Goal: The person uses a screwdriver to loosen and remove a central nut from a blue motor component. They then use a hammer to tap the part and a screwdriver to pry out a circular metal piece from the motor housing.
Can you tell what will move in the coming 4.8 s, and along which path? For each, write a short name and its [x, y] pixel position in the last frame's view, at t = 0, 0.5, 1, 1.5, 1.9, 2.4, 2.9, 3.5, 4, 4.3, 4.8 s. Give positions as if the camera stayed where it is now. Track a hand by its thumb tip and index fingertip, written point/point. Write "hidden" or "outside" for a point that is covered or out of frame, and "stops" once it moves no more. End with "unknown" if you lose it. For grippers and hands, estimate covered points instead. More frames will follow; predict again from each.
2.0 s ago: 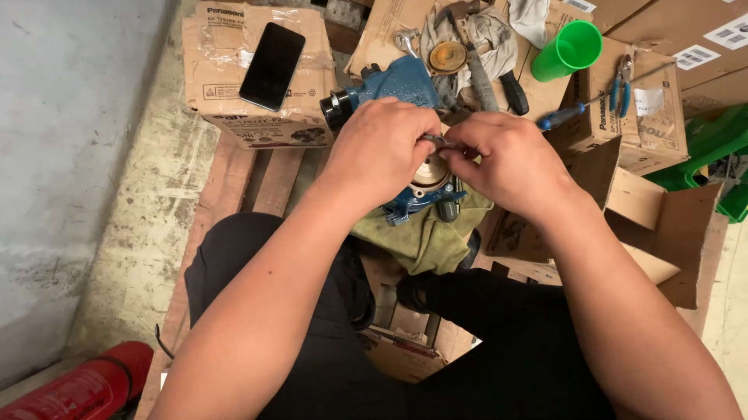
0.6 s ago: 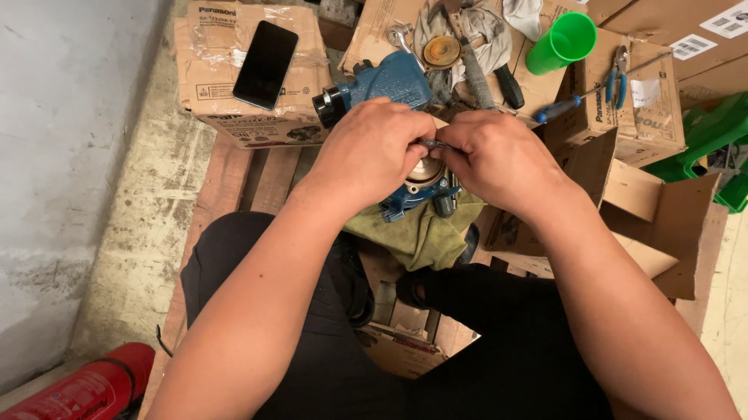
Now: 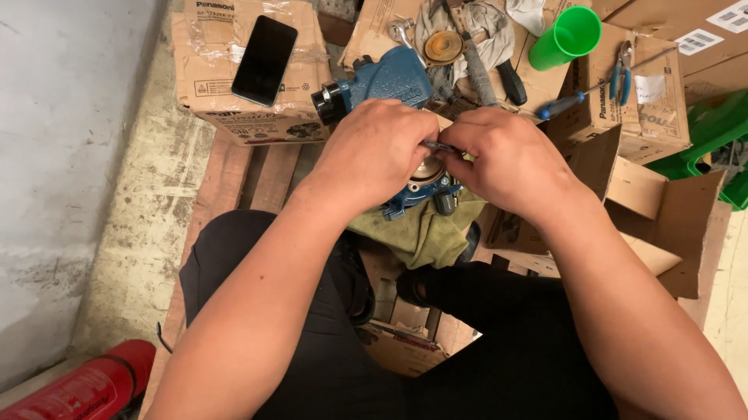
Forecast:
small folded piece of dark sandpaper: [437, 146] [443, 141] [453, 131] [446, 132] [447, 135] [448, 137] [442, 137] [427, 149] [438, 139] [435, 143] [434, 144]
left hand: [422, 150]/[422, 153] [428, 146]/[427, 148] [403, 98]/[399, 92] [378, 95]/[369, 88] [376, 103]/[368, 85] [378, 96]/[368, 85] stops
right hand: [445, 159]/[450, 151] [447, 149]/[444, 138] [447, 142]/[441, 137] [438, 142]/[436, 139] [440, 148]/[436, 137] [434, 145]/[435, 143] [435, 146]/[432, 135] [435, 151]/[426, 143] [449, 141]/[435, 128] [441, 143]/[427, 135] [439, 145]/[427, 136]

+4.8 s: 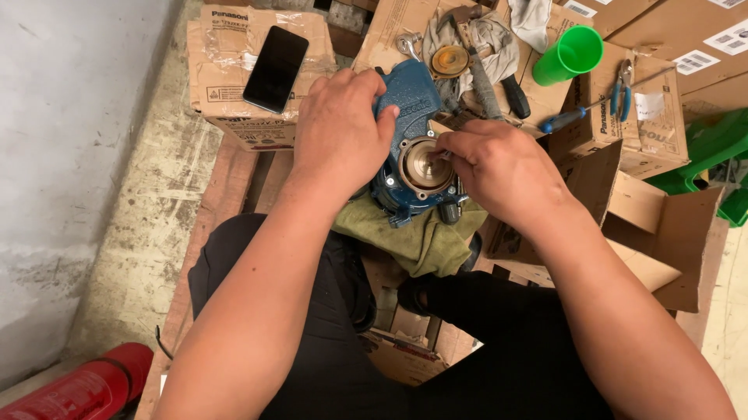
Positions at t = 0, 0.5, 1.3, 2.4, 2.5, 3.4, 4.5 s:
small folded piece of dark sandpaper: [442, 153] [443, 154] [430, 162] [442, 156] [446, 154] [443, 165] [452, 158]
right hand: [447, 153]/[436, 145] [453, 160]/[450, 154] [443, 160]/[432, 149] [444, 158]/[447, 151] [449, 161]/[446, 158] [453, 164]/[443, 167] [462, 162]/[451, 157]

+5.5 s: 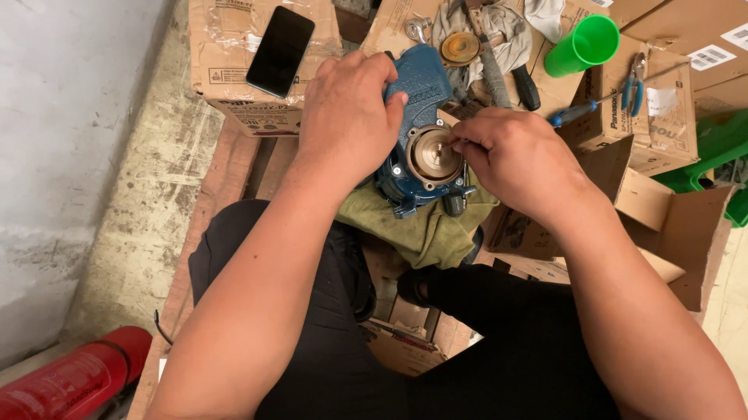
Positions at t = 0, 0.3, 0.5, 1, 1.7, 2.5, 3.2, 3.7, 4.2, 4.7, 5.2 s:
right hand: [464, 142]/[453, 141] [462, 145]/[452, 141] [458, 145]/[450, 143] [462, 141]/[446, 134] [468, 149]/[456, 143] [464, 147]/[454, 140] [465, 144]/[449, 137] [453, 141]/[441, 133] [448, 138]/[434, 128] [451, 137]/[433, 126] [454, 136]/[442, 127]

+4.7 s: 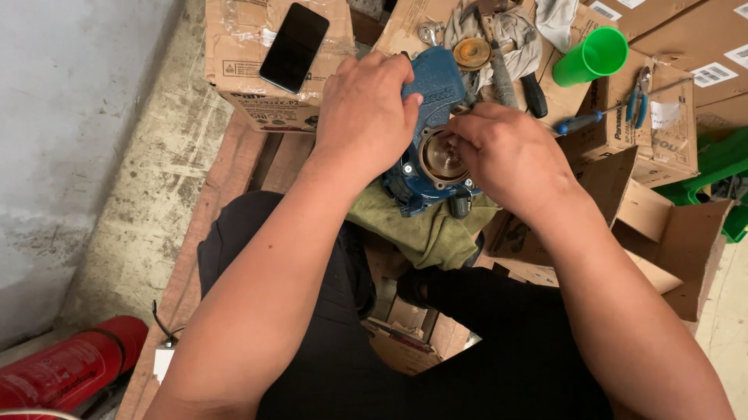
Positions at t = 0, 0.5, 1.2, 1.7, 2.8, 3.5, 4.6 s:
right hand: [463, 139]/[446, 127] [466, 137]/[455, 128] [461, 141]/[444, 129] [460, 137]/[446, 128] [472, 145]/[466, 135] [474, 148]/[465, 142] [466, 148]/[461, 145]

